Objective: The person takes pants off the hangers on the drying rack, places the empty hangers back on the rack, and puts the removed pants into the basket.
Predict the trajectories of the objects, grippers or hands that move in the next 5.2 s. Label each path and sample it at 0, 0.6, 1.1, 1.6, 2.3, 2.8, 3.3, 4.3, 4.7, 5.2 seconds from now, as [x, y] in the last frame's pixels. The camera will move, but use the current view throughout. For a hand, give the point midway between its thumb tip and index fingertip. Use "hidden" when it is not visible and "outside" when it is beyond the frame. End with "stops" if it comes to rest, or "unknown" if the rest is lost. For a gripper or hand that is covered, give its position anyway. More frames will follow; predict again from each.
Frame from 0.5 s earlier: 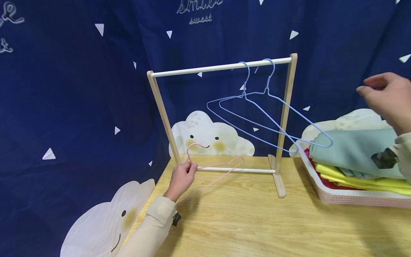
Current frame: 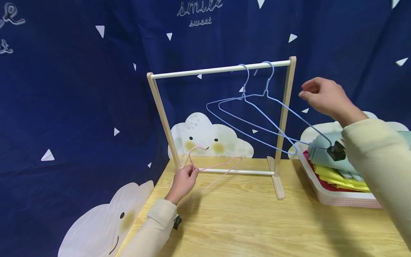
pink wire hanger: [202, 178] [200, 178] [202, 181] [201, 179] [204, 181] [209, 183] [212, 177] [219, 153] [221, 137] [220, 124]
left hand: [199, 172] [200, 168] [201, 172] [201, 172] [209, 173] [213, 168] [213, 159] [217, 129] [218, 113] [217, 99]
right hand: [305, 89] [294, 86] [286, 89] [285, 96] stops

